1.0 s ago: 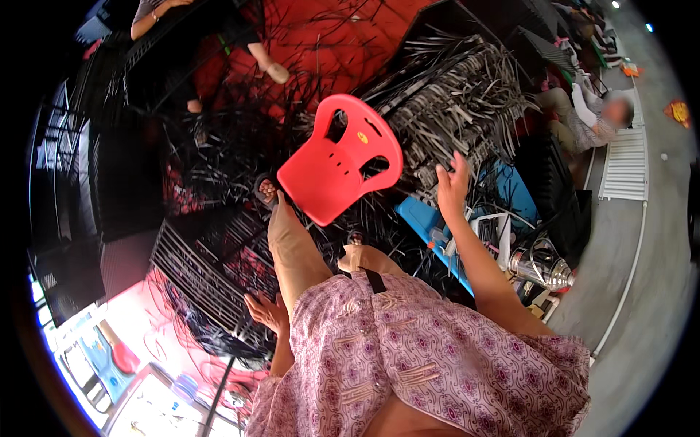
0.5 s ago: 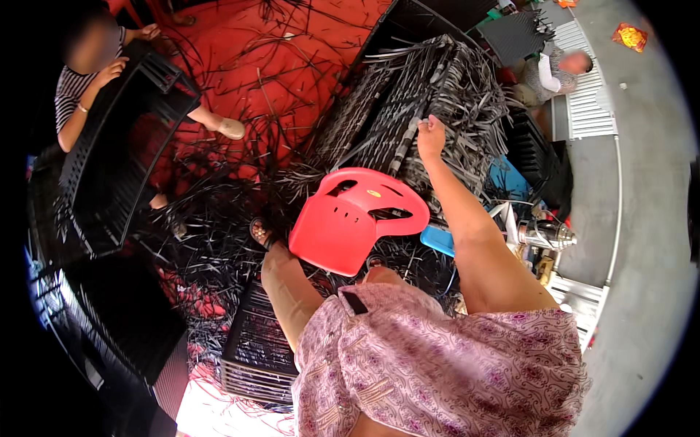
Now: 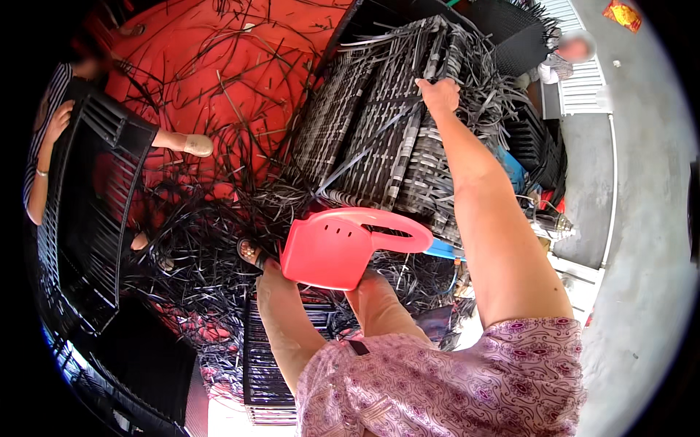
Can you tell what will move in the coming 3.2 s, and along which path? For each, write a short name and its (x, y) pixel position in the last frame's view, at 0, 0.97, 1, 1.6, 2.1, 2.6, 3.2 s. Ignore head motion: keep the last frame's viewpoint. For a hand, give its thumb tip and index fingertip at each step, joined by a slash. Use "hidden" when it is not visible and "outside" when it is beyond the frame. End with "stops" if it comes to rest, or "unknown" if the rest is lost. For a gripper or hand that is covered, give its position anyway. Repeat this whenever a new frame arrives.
bunch of long dark plastic weaving strips: (370, 144) (434, 161) (440, 166) (416, 70) (401, 51) (596, 259) (423, 346)
left hand: (288, 354)/(278, 355) (285, 387)/(287, 391) (283, 386)/(285, 391) (272, 347)/(276, 349) (278, 342)/(281, 344) (576, 282)/(591, 243) (265, 359)/(261, 367)
right hand: (426, 84)/(448, 87) (511, 125)/(510, 123) (518, 127)/(516, 124) (434, 108)/(438, 107) (447, 80)/(447, 89) (657, 218)/(656, 204) (601, 264)/(597, 257)

